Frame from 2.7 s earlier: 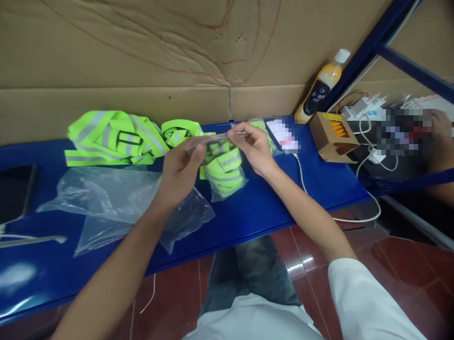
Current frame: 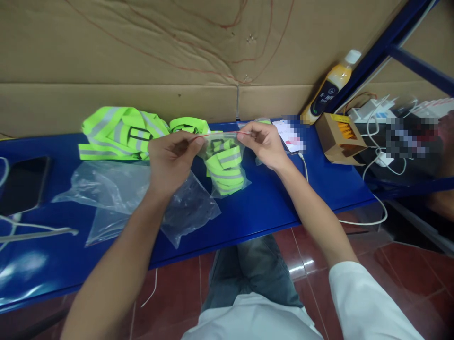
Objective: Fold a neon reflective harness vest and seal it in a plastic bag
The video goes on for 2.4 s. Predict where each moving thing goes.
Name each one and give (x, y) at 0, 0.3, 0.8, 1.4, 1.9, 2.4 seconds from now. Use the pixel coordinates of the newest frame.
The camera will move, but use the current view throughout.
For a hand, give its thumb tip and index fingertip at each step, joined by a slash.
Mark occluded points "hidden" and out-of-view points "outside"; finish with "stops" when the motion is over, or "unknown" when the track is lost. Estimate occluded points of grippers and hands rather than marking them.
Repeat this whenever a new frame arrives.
clear plastic bag with folded neon vest: (226, 164) (227, 169) (229, 177) (232, 173) (232, 177) (231, 177)
left hand: (204, 138)/(204, 142) (206, 141)/(204, 149) (220, 151)/(217, 150) (218, 149)/(214, 150) (221, 149)/(216, 149) (217, 146)/(211, 149)
right hand: (234, 138)/(240, 142) (234, 138)/(242, 143) (227, 149)/(234, 148) (227, 145)/(233, 148) (219, 148)/(227, 150) (221, 147)/(227, 148)

